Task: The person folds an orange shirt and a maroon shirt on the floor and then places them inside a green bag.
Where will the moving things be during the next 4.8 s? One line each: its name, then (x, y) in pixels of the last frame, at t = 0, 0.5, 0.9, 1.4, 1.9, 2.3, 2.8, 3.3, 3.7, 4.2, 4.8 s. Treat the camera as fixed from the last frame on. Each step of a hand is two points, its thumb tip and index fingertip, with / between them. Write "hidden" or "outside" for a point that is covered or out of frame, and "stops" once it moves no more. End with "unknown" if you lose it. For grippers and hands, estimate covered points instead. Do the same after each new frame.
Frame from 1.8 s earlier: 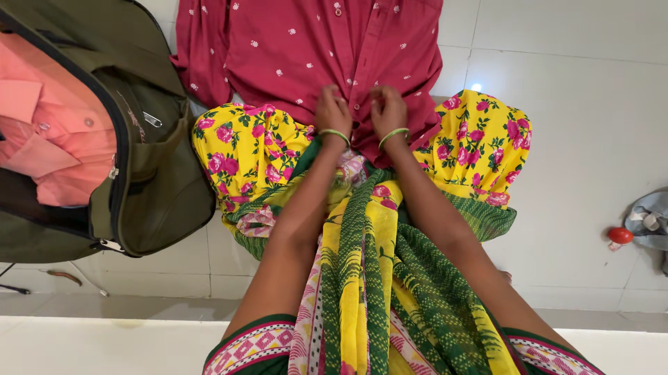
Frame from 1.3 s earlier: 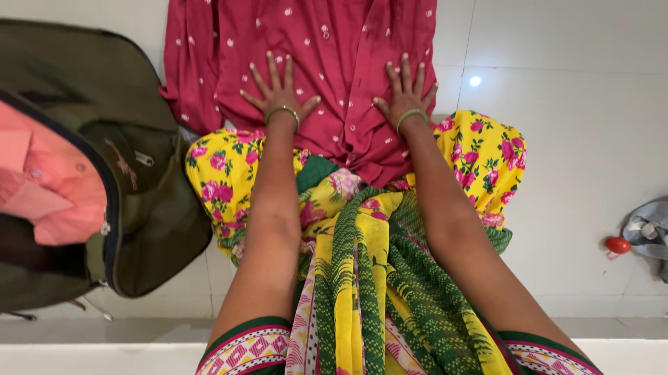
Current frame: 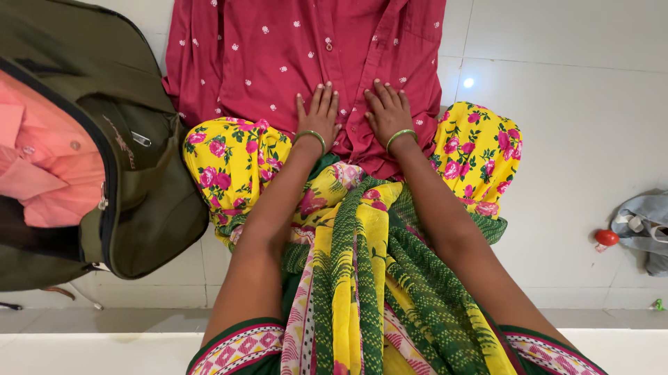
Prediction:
maroon shirt with white print: (322, 60) (324, 60) (326, 59) (319, 49) (311, 50) (312, 52) (312, 51) (312, 49) (311, 47) (312, 49) (320, 42)
left hand: (338, 123)/(334, 92) (330, 51)/(332, 40) (334, 56)/(329, 50) (350, 41)/(348, 39) (354, 40)/(353, 37) (357, 41)/(356, 38) (358, 42)/(357, 39) (366, 45)/(359, 45) (359, 45)/(353, 47) (349, 45)/(339, 36) (313, 47)/(303, 37)
right hand: (368, 114)/(368, 92) (373, 62)/(376, 44) (379, 64)/(384, 55) (383, 49)/(398, 40) (374, 52)/(388, 41) (368, 52)/(383, 41) (366, 52)/(381, 40) (367, 51)/(377, 47) (361, 54)/(373, 50) (357, 58)/(363, 50) (378, 63)/(382, 54)

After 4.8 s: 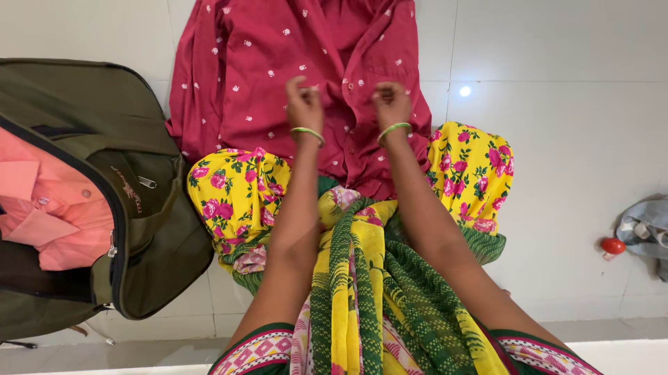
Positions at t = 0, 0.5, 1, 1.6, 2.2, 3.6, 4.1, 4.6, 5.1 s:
maroon shirt with white print: (318, 81) (322, 79) (314, 86) (309, 77) (306, 77) (334, 75) (340, 75) (333, 81) (329, 94)
left hand: (312, 87)/(302, 78) (290, 111)/(255, 76) (295, 118)/(265, 91) (296, 118)/(266, 92) stops
right hand: (376, 95)/(379, 86) (397, 105)/(409, 75) (400, 89)/(419, 74) (359, 94)/(362, 75) (356, 52)/(355, 45) (467, 41)/(472, 30) (476, 49)/(483, 35) (458, 68)/(468, 49) (369, 124)/(372, 97)

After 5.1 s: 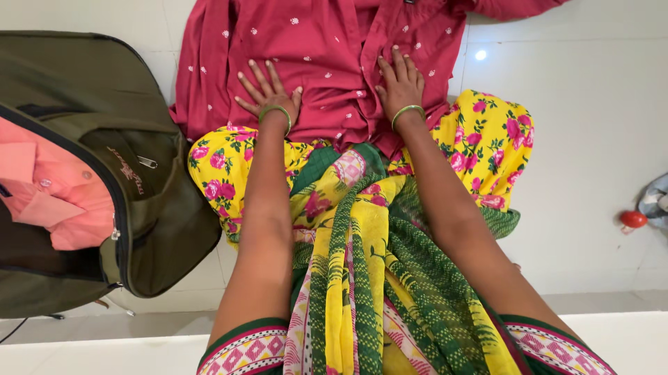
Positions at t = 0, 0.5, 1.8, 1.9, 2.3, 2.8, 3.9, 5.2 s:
maroon shirt with white print: (332, 57) (334, 53) (328, 63) (329, 61) (331, 74) (334, 69) (347, 60) (348, 55)
left hand: (301, 88)/(266, 60) (310, 80)/(288, 50) (353, 94)/(346, 60) (354, 102)/(349, 70) (354, 129)/(351, 100) (359, 89)/(354, 59) (343, 54)/(339, 45) (316, 37)/(312, 34)
right hand: (378, 90)/(381, 59) (386, 83)/(392, 55) (362, 103)/(362, 69) (363, 109)/(362, 77) (366, 134)/(364, 106) (372, 96)/(375, 72) (404, 51)/(416, 48) (437, 41)/(439, 39)

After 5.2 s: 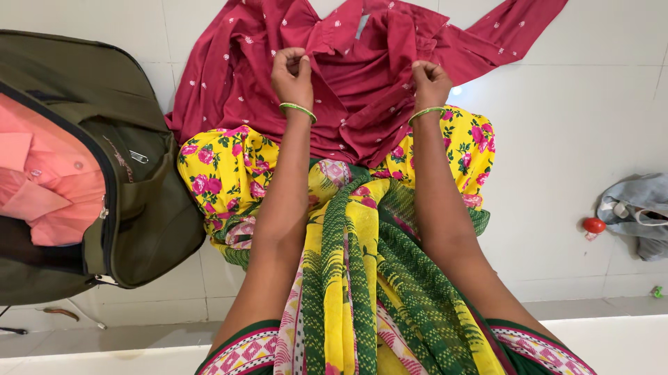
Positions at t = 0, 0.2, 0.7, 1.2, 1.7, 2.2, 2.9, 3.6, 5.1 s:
left hand: (304, 57)/(300, 54) (303, 58)/(300, 54) (363, 71)/(357, 63) (367, 80)/(367, 68) (366, 81)/(367, 71) (367, 81)/(368, 73) (366, 80)/(366, 74) (373, 80)/(367, 79) (355, 79)/(346, 72)
right hand: (417, 65)/(418, 64) (418, 70)/(428, 65) (384, 75)/(398, 72) (376, 84)/(394, 69) (375, 85)/(393, 68) (375, 85)/(395, 69) (374, 84)/(391, 70) (375, 85)/(388, 73) (360, 92)/(371, 77)

